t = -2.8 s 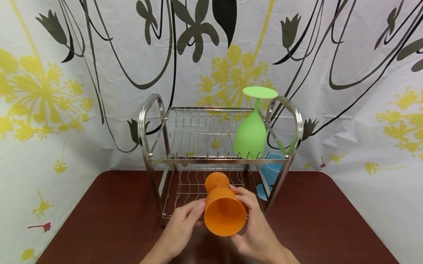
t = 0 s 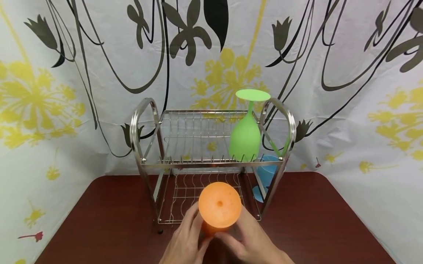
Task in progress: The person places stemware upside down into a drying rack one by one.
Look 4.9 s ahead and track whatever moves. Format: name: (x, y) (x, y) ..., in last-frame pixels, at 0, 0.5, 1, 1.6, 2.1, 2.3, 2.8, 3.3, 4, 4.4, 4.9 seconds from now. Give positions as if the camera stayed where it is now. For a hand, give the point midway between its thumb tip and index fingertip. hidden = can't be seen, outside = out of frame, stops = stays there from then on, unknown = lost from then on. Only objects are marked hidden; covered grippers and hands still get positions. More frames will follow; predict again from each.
orange plastic goblet: (217, 214) (218, 210) (220, 195) (225, 175) (228, 154) (225, 142) (220, 124) (215, 120) (211, 127) (211, 129) (213, 130)
left hand: (215, 220) (212, 219) (178, 198) (150, 181) (147, 181) (149, 180) (153, 180) stops
right hand: (220, 217) (220, 214) (225, 198) (234, 174) (238, 153) (235, 140) (227, 124) (218, 118) (215, 124) stops

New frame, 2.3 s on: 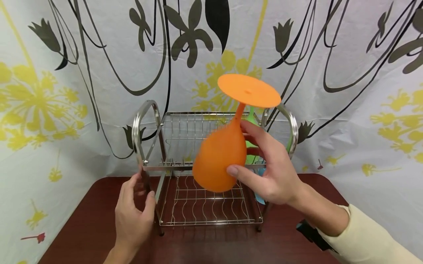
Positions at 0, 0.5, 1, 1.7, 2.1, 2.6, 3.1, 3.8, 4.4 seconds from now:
orange plastic goblet: (226, 144) (222, 126) (217, 122) (213, 128) (213, 131) (215, 132) stops
right hand: (236, 143) (228, 126) (220, 120) (216, 126) (215, 130) (217, 128) (219, 125) (224, 131) (240, 162)

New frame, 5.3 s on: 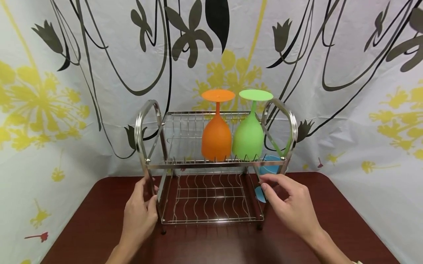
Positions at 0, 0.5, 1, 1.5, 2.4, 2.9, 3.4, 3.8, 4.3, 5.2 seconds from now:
blue plastic goblet: (268, 171) (268, 171) (268, 171) (268, 171) (267, 173) (271, 177) (279, 184) (284, 192) (289, 196) (270, 203)
right hand: (266, 182) (278, 187) (286, 188) (289, 178) (280, 170) (282, 173) (292, 181) (298, 189) (306, 197) (284, 201)

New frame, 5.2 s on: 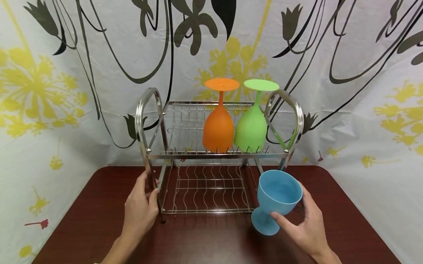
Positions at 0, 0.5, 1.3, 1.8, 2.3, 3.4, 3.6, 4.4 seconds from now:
blue plastic goblet: (276, 199) (257, 195) (235, 193) (227, 195) (219, 202) (212, 202) (209, 202) (207, 203)
left hand: (158, 180) (156, 181) (184, 190) (202, 187) (210, 191) (208, 199) (207, 199) (212, 202)
right hand: (286, 196) (266, 193) (243, 190) (233, 196) (229, 203) (239, 209) stops

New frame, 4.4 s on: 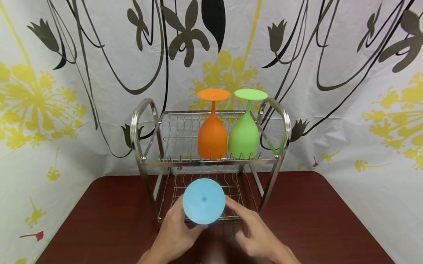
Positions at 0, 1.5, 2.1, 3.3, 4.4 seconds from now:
blue plastic goblet: (202, 208) (198, 198) (185, 180) (174, 121) (182, 131)
left hand: (207, 207) (202, 202) (188, 186) (179, 126) (186, 130)
right hand: (236, 215) (272, 189) (275, 181) (270, 183) (271, 185)

